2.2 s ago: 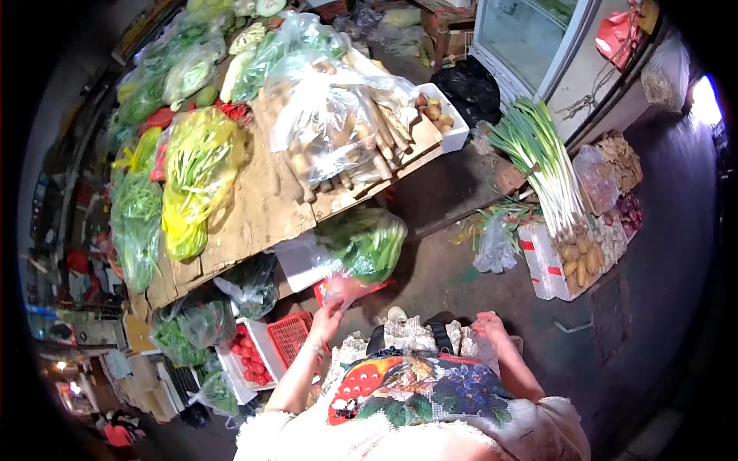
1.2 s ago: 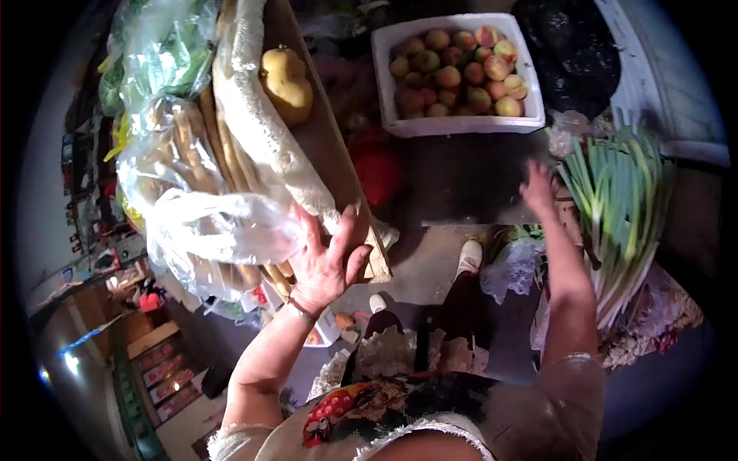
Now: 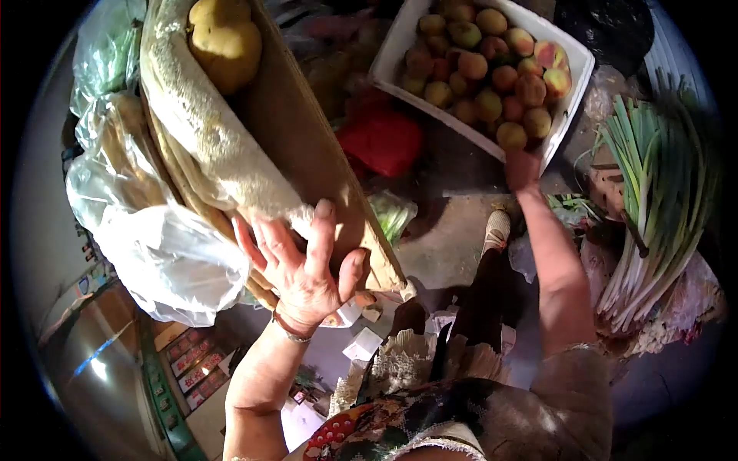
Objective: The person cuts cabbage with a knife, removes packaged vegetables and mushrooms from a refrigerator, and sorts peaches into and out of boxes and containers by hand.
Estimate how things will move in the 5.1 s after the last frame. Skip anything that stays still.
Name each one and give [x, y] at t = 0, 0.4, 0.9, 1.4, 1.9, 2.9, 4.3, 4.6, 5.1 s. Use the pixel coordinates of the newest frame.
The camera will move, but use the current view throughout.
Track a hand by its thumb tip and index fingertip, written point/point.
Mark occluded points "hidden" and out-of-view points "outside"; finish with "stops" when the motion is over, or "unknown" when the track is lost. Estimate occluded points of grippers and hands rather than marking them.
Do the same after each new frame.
white foam box of peaches: [482, 76] [493, 159] [490, 194] [484, 198] [480, 199] [475, 205] [476, 219] [460, 238] [446, 269]
left hand: [361, 252]/[327, 203] [357, 251]/[320, 208] [340, 257]/[310, 242] [333, 264]/[312, 254] [337, 269]/[317, 264] [405, 333]/[405, 322] [474, 267]/[472, 262] [473, 268]/[470, 262] [448, 293]/[445, 288]
right hand: [512, 160]/[512, 158] [483, 243]/[484, 243] [431, 252]/[439, 248] [431, 253]/[437, 249] [433, 253]/[439, 248] [549, 244]/[562, 226] [536, 249]/[539, 241] [504, 153]/[508, 121] [509, 218]/[506, 206]

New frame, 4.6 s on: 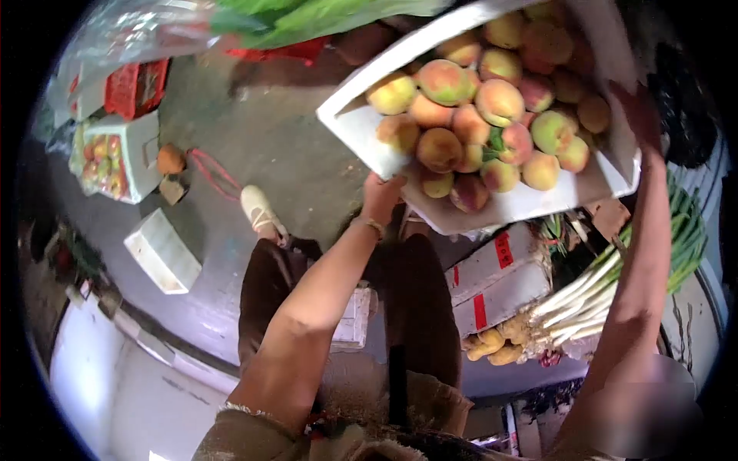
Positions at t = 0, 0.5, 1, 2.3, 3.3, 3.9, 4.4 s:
white foam box of peaches: [484, 115] [387, 154] [314, 172] [267, 154] [247, 166] stops
left hand: [406, 178]/[401, 167] [320, 200]/[317, 190] [282, 239]/[284, 232] [293, 248]/[290, 242] [223, 311]/[209, 287] [183, 349]/[173, 323] [179, 346]/[173, 320]
right hand: [611, 87]/[627, 74] [535, 146]/[538, 128] [419, 131]/[425, 106] [296, 76]/[304, 54] [304, 198]/[293, 166] [189, 274]/[194, 251] [78, 273]/[77, 255]

